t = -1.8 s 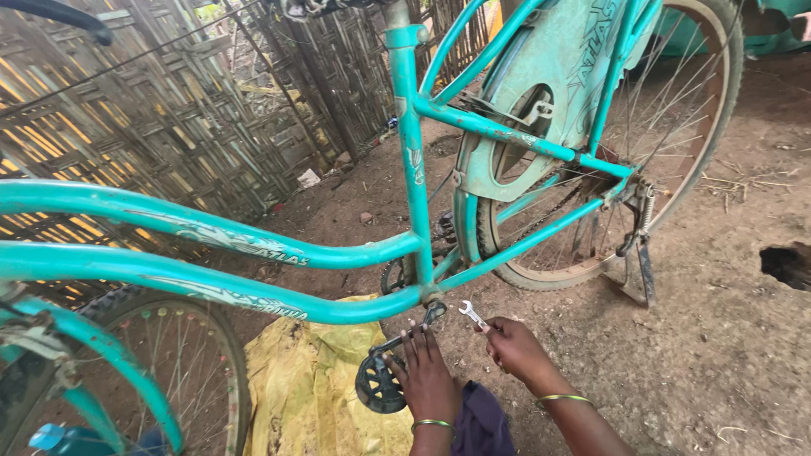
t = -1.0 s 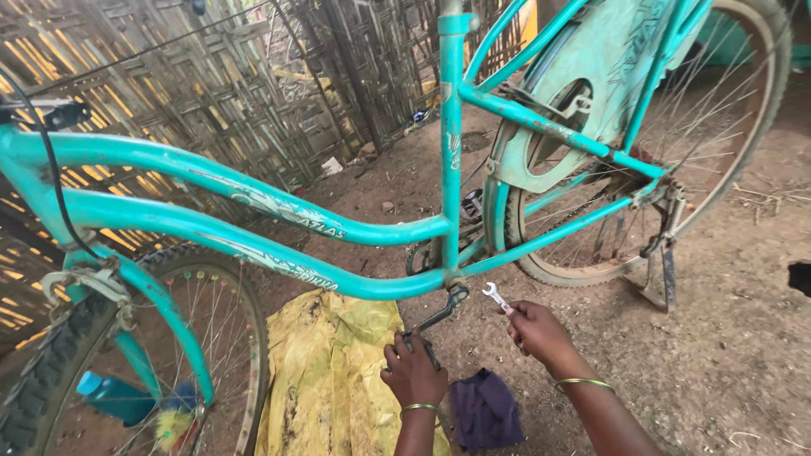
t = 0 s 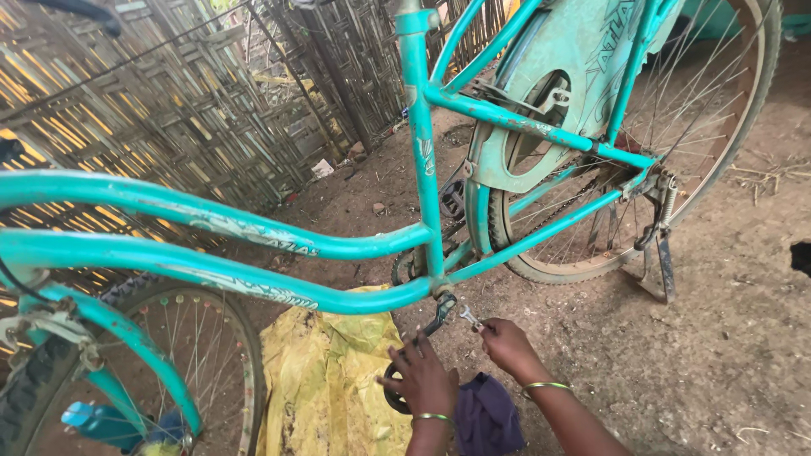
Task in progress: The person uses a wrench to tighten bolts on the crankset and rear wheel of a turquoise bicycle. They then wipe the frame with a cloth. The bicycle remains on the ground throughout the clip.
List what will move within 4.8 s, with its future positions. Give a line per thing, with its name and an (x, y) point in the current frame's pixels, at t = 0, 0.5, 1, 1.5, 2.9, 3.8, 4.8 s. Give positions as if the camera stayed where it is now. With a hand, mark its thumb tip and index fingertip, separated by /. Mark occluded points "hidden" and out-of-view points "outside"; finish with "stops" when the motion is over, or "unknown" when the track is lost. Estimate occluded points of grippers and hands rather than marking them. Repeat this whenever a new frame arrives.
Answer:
small silver wrench: (474, 320) (468, 316) (464, 315) (469, 317) (467, 301) (463, 301) (461, 314)
black bicycle crank arm with pedal: (412, 348) (437, 330) (442, 329) (451, 327) (458, 324) stops
left hand: (454, 376)/(417, 333) (434, 338)/(426, 320) (449, 350)/(433, 323) (466, 339)/(450, 324) (484, 335)/(457, 318) (480, 329)/(447, 315) (482, 326)/(462, 327)
right hand: (482, 328)/(480, 336) (471, 320)/(468, 326) (468, 330)/(471, 329) (474, 328)/(478, 329) (479, 320)/(481, 316) (476, 315)/(478, 314) (447, 323)/(471, 319)

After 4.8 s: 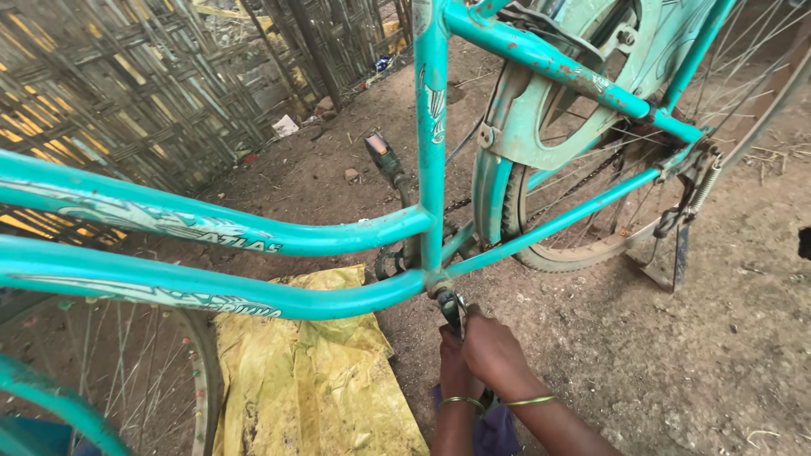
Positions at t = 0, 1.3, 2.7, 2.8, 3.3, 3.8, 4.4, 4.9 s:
small silver wrench: (463, 319) (473, 307) (489, 330) (483, 328) (471, 315) (464, 326) stops
black bicycle crank arm with pedal: (454, 324) (466, 323) (437, 354) (437, 352) (444, 351) (452, 344) (453, 336) (453, 338)
left hand: (485, 332)/(459, 329) (484, 343)/(464, 324) (478, 400)/(424, 352) (478, 400)/(423, 354) (487, 399)/(432, 354) (495, 384)/(441, 352) (481, 372)/(456, 344) (488, 373)/(453, 342)
right hand: (447, 332)/(473, 325) (481, 328)/(483, 319) (493, 340)/(489, 338) (489, 340)/(486, 336) (481, 330)/(485, 332) (477, 335)/(480, 321) (465, 335)/(477, 330) (467, 325)/(475, 328)

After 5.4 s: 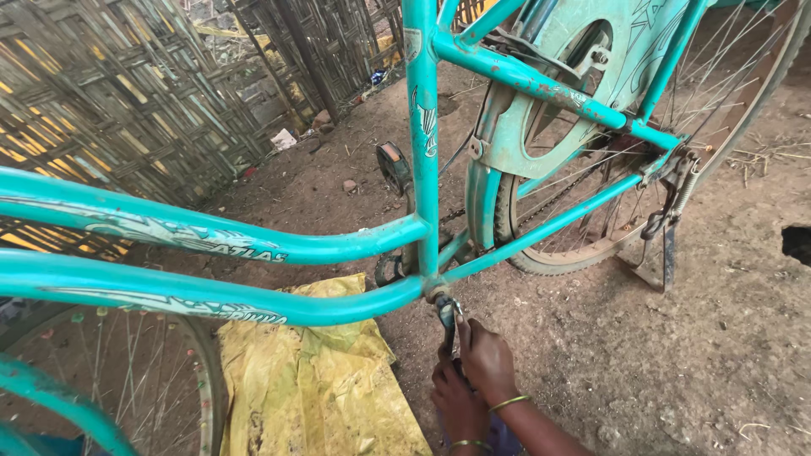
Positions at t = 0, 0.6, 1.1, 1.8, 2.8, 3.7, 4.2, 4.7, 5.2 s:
small silver wrench: (457, 327) (464, 318) (468, 325) (473, 328) (461, 324) (459, 318) (478, 319) (471, 320) (462, 321)
black bicycle crank arm with pedal: (450, 342) (451, 340) (449, 349) (453, 347) (458, 345) (450, 332) (453, 341) (464, 349) (454, 338)
left hand: (484, 376)/(438, 348) (491, 382)/(438, 353) (496, 388)/(437, 354) (486, 376)/(443, 352) (492, 376)/(466, 352) (484, 372)/(461, 345) (495, 372)/(461, 342) (509, 372)/(453, 344) (490, 368)/(458, 345)
right hand: (462, 325)/(467, 333) (469, 324)/(471, 333) (472, 338)/(471, 346) (480, 338)/(479, 359) (471, 332)/(470, 347) (455, 334)/(462, 343) (480, 335)/(469, 356) (474, 328)/(485, 351) (460, 343)/(473, 345)

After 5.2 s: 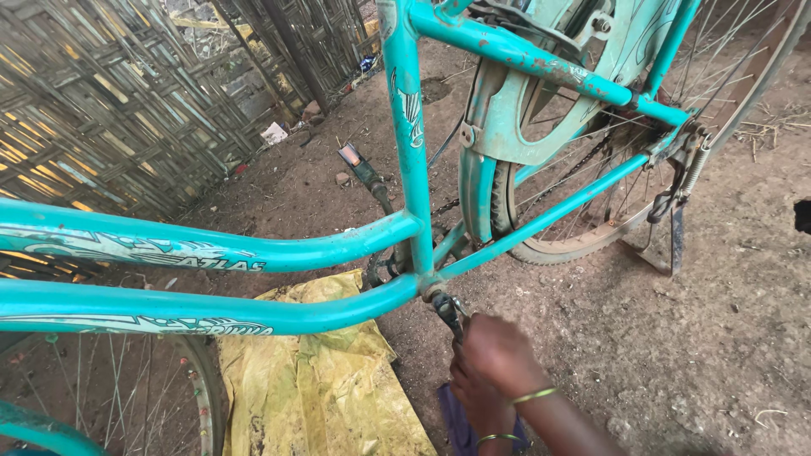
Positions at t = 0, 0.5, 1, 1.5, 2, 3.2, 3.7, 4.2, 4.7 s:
small silver wrench: (464, 313) (460, 313) (465, 311) (466, 309) (462, 321) (484, 316) (466, 310) stops
left hand: (494, 358)/(461, 336) (498, 362)/(458, 340) (480, 360)/(459, 334) (484, 360)/(465, 340) (501, 380)/(444, 351) (512, 371)/(448, 344) (494, 369)/(468, 344) (486, 371)/(463, 348) (509, 370)/(453, 342)
right hand: (463, 336)/(476, 338) (458, 314)/(470, 331) (458, 313)/(469, 323) (460, 323)/(472, 324) (468, 328)/(476, 344) (488, 325)/(490, 324) (476, 334)/(482, 330) (459, 347)/(475, 333) (464, 322)/(467, 328)

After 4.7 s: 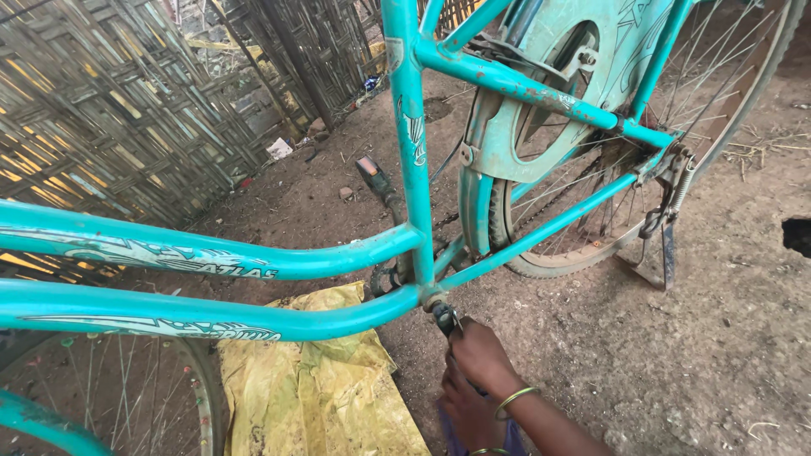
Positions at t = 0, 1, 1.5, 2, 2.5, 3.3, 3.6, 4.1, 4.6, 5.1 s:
small silver wrench: (457, 323) (483, 268) (469, 335) (459, 322) (457, 323) (453, 326) (453, 329) (455, 318) stops
black bicycle crank arm with pedal: (449, 331) (449, 355) (444, 358) (449, 356) (451, 356) (446, 354) (445, 355) (433, 360) (433, 356) (435, 349)
left hand: (500, 381)/(446, 353) (498, 397)/(437, 358) (493, 397)/(434, 361) (501, 392)/(439, 358) (498, 387)/(442, 359) (494, 389)/(436, 357) (493, 389)/(434, 356) (475, 406)/(420, 365) (476, 404)/(420, 363) (476, 400)/(422, 360)
right hand: (457, 332)/(460, 339) (493, 273)/(490, 286) (473, 338)/(471, 352) (471, 338)/(473, 335) (450, 335)/(455, 331) (453, 340)/(461, 333) (459, 338)/(464, 331) (463, 333)/(462, 332) (460, 332)/(461, 332) (464, 328)/(464, 325)

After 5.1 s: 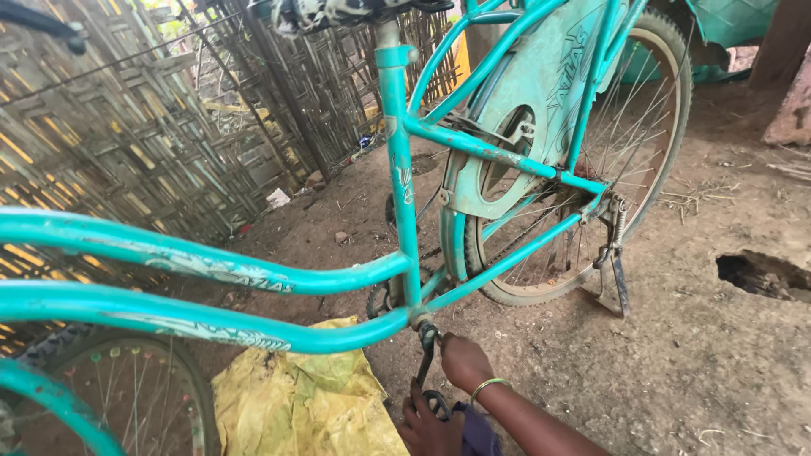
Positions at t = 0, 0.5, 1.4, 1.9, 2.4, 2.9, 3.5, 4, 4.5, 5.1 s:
small silver wrench: (438, 337) (445, 338) (469, 300) (456, 348) (441, 340) (437, 350) (438, 351) (438, 343) (451, 353) (508, 176)
left hand: (461, 418)/(412, 381) (459, 418)/(411, 382) (468, 417)/(418, 382) (468, 418)/(417, 380) (469, 415)/(419, 382) (478, 410)/(421, 382) (474, 411)/(422, 382) (471, 408)/(419, 383) stops
right hand: (448, 349)/(448, 347) (458, 348)/(456, 350) (475, 303)/(480, 317) (463, 356)/(459, 362) (451, 346)/(456, 353) (449, 353)/(450, 354) (449, 353)/(450, 349) (447, 353)/(447, 349) (466, 377)/(464, 378) (513, 185)/(521, 186)

